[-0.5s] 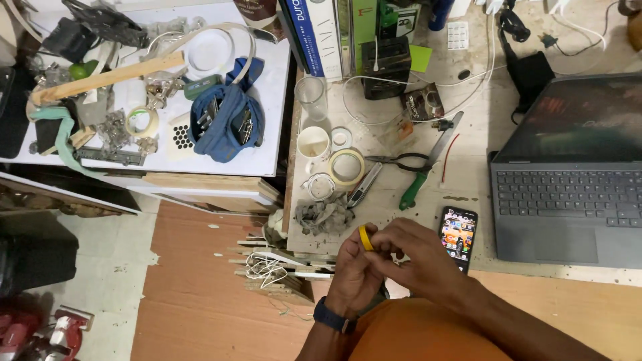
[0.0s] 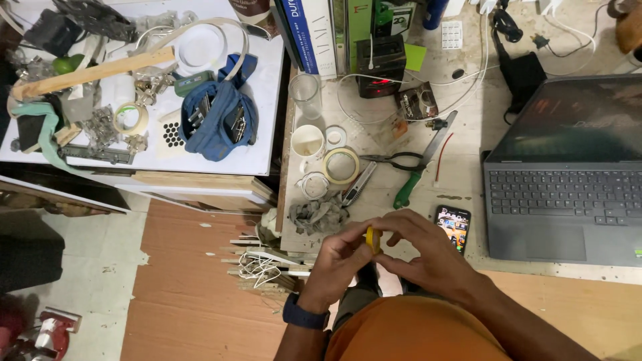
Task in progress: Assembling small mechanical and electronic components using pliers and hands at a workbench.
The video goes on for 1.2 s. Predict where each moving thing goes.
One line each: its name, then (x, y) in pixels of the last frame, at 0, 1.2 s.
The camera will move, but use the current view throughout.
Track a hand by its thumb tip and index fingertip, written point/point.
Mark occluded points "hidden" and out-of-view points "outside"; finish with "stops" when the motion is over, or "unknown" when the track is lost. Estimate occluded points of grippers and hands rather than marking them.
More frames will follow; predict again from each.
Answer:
small yellow plastic disc: (370, 239) (414, 256)
left hand: (372, 245)/(379, 220) (419, 272)/(415, 238)
right hand: (378, 259)/(370, 225) (420, 278)/(421, 251)

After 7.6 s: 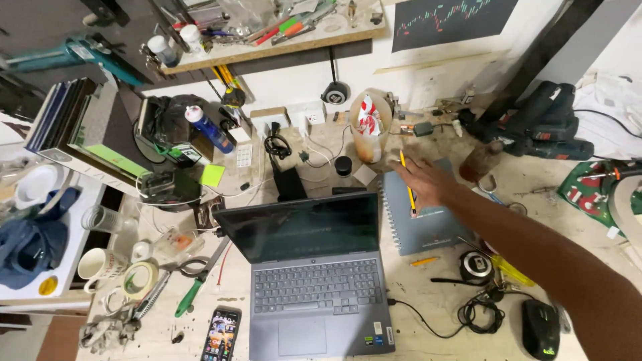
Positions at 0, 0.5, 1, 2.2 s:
grey spiral notebook: (425, 213) (430, 226) (411, 255) outside
yellow pencil: (408, 183) (437, 212) (448, 245) hidden
right hand: (413, 219)/(390, 162) (422, 224)/(410, 191) (433, 257)/(426, 239) (275, 357)/outside

